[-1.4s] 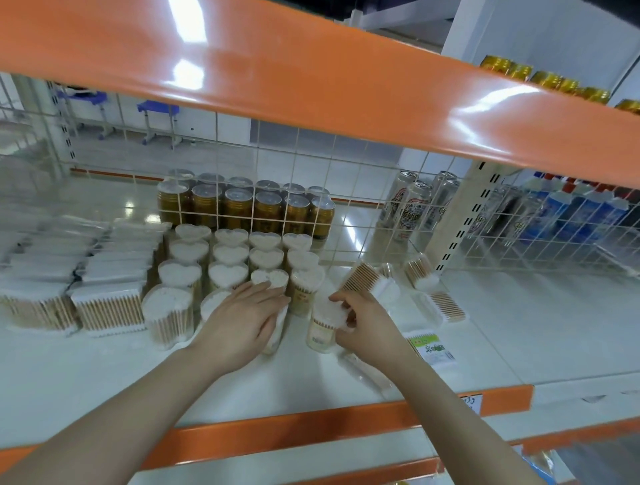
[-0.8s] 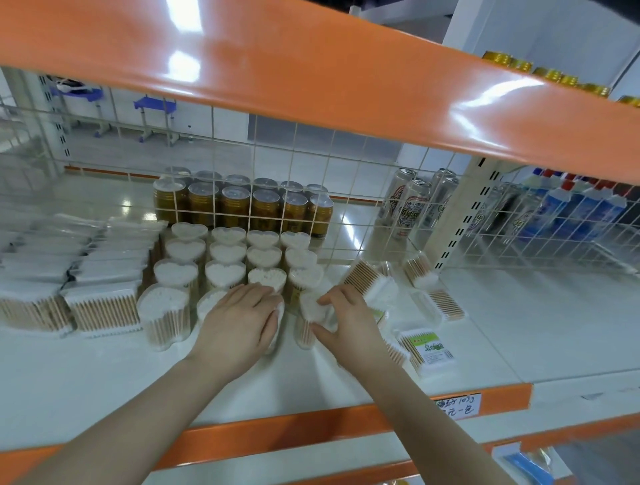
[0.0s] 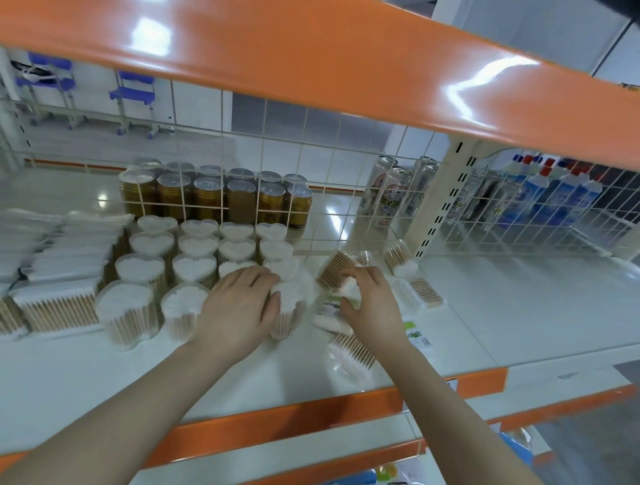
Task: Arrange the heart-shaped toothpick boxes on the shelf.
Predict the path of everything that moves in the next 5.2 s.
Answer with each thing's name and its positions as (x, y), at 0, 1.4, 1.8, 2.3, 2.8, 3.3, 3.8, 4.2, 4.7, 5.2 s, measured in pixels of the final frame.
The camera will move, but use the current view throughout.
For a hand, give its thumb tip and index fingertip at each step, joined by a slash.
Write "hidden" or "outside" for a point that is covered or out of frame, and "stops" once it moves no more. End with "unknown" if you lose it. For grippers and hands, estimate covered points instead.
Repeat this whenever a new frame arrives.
flat cotton swab packet with green label: (339, 271) (338, 269) (342, 262) (341, 284) (344, 303) (340, 303) (320, 318) (305, 321) (297, 326) (271, 345)
left hand: (274, 293)/(272, 289) (315, 285)/(313, 283) (310, 300)/(304, 286) (316, 330)/(307, 301) (320, 321)/(310, 320) (316, 304)/(310, 290) (293, 320)/(304, 297) (278, 327)/(288, 296) (272, 332)/(270, 295) (256, 342)/(247, 340)
right hand: (344, 297)/(341, 269) (344, 267)/(339, 251) (354, 254)/(351, 242) (356, 263)/(356, 255) (370, 279)/(361, 277) (364, 298)/(358, 291) (347, 292)/(351, 305) (334, 296)/(328, 307) (324, 299)/(314, 302) (304, 327)/(293, 309)

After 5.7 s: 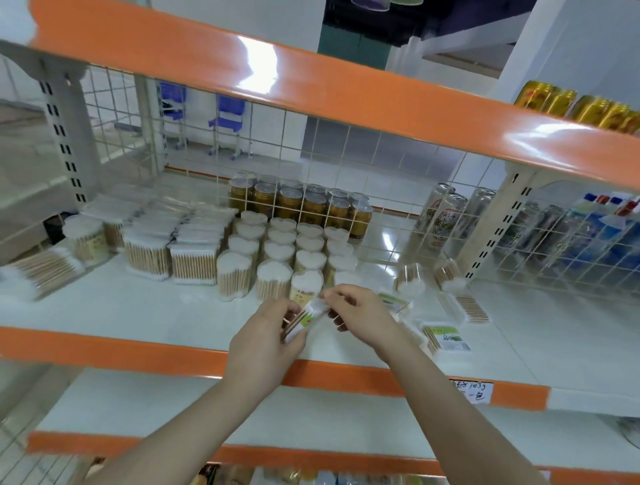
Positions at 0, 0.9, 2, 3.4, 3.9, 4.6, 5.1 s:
flat cotton swab packet with green label: (305, 319) (201, 305) (150, 288) (150, 279) (130, 265) (114, 249) (117, 242)
heart-shaped clear box of sticks: (87, 240) (87, 240) (86, 237) (92, 244) (68, 249) (57, 247) (68, 250)
left hand: (304, 326)/(300, 311) (157, 330)/(167, 313) (70, 256)/(82, 220) (76, 245)/(92, 243) (49, 251)/(67, 245) (42, 248)/(54, 239) (51, 254)/(63, 240)
right hand: (325, 290)/(318, 299) (199, 288)/(200, 273) (138, 276)/(132, 258) (144, 273)/(135, 257) (131, 274)/(111, 251) (112, 233)/(97, 219) (112, 227)/(101, 213)

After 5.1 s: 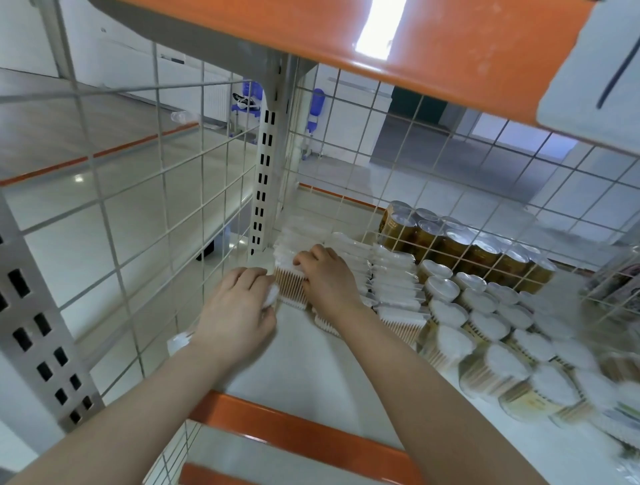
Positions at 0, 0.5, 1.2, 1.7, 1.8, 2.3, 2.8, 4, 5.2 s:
heart-shaped clear box of sticks: (268, 298) (266, 300) (256, 306) (283, 315) (300, 324) (437, 393) (593, 463) outside outside
clear flat bag of cotton swabs: (181, 343) (181, 343) (222, 332) (225, 339) (192, 345) (212, 337) (212, 337) hidden hidden
left hand: (265, 309)/(266, 287) (260, 315)/(258, 290) (214, 361)/(215, 332) (232, 374)/(240, 341) (249, 369)/(256, 339) (417, 428)/(392, 361) (562, 472)/(528, 406) outside/(627, 436) outside
right hand: (308, 275)/(295, 256) (311, 281)/(300, 258) (256, 289)/(256, 261) (275, 301)/(283, 269) (293, 304)/(300, 273) (430, 351)/(431, 323) (575, 410)/(562, 384) outside outside

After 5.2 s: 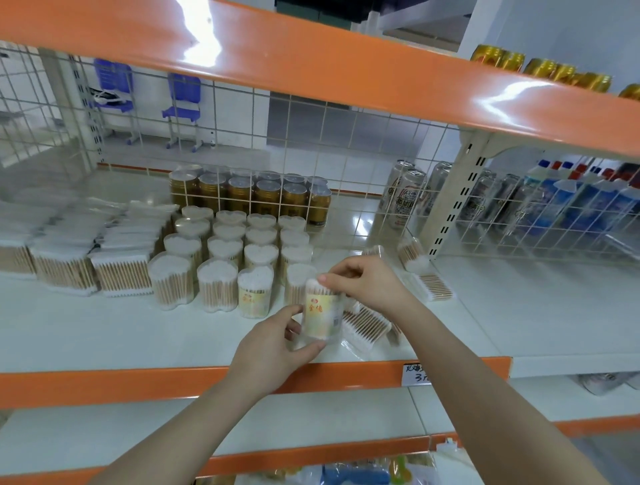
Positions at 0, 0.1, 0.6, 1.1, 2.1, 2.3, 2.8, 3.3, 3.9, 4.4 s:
heart-shaped clear box of sticks: (321, 311) (319, 305) (327, 272) (322, 233) (326, 229) (321, 223) (314, 217) stops
left hand: (326, 336)/(309, 298) (326, 334)/(310, 294) (288, 299)/(292, 294) (279, 256)/(281, 257) (301, 253)/(301, 241) (303, 254)/(302, 241) (300, 253)/(302, 241) (306, 254)/(303, 238) (320, 254)/(323, 246) (320, 255)/(319, 254)
right hand: (315, 277)/(323, 281) (315, 277)/(324, 279) (338, 256)/(352, 252) (335, 235)/(347, 225) (328, 248)/(333, 236) (323, 242)/(329, 232) (315, 235)/(321, 223) (329, 238)/(330, 220) (367, 259)/(380, 247) (370, 247)/(379, 245)

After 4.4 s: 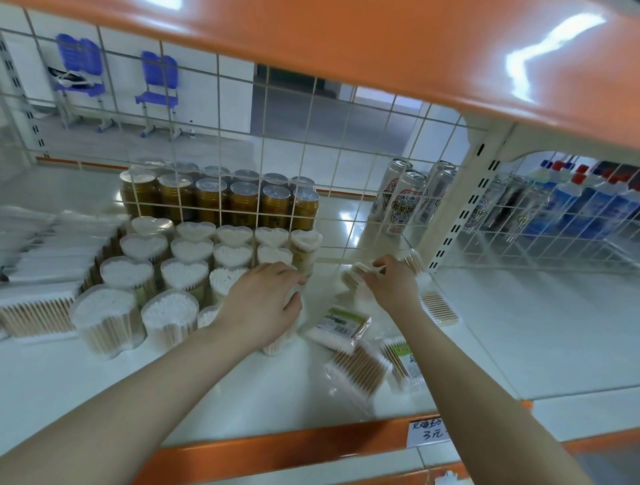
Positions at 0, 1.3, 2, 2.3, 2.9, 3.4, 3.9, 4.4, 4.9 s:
heart-shaped clear box of sticks: (359, 277) (312, 278) (297, 268) (297, 263) (300, 265) (298, 271) (319, 271) (321, 273) (319, 268)
left hand: (306, 289)/(305, 280) (284, 317)/(277, 278) (303, 287)/(288, 263) (304, 292)/(288, 269) (297, 286)/(293, 274) (304, 300)/(287, 257) (313, 307)/(292, 255) (274, 289)/(263, 292) (283, 286)/(278, 279)
right hand: (366, 267)/(375, 262) (329, 239)/(324, 255) (322, 247)/(320, 230) (309, 228)/(314, 244) (306, 219)/(325, 251) (309, 234)/(312, 239) (329, 246)/(336, 231) (317, 268)/(331, 247) (313, 275)/(322, 259)

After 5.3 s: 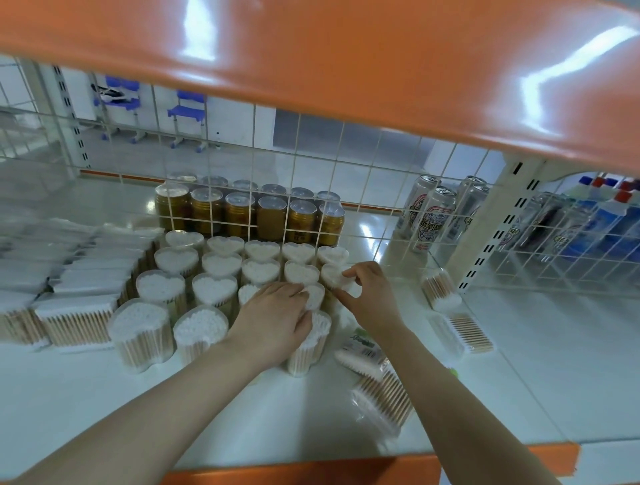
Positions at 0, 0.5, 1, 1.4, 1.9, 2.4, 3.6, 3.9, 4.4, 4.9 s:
heart-shaped clear box of sticks: (440, 290) (440, 290) (444, 288) (443, 287) (437, 288) (423, 292) (356, 311) (360, 309) (348, 306) (337, 317)
left hand: (311, 310)/(312, 287) (330, 292)/(335, 272) (366, 302)/(369, 278) (372, 308)/(378, 284) (361, 306)/(367, 281) (352, 311)/(357, 275) (341, 324)/(334, 278) (355, 323)/(336, 270) (343, 281)/(326, 254) (327, 265)/(322, 271)
right hand: (332, 288)/(344, 276) (371, 290)/(373, 265) (433, 295)/(437, 277) (437, 307)/(450, 283) (426, 309)/(443, 281) (426, 289)/(439, 278) (385, 279)/(374, 288) (394, 280)/(380, 271) (361, 332)/(357, 287) (348, 334)/(341, 312)

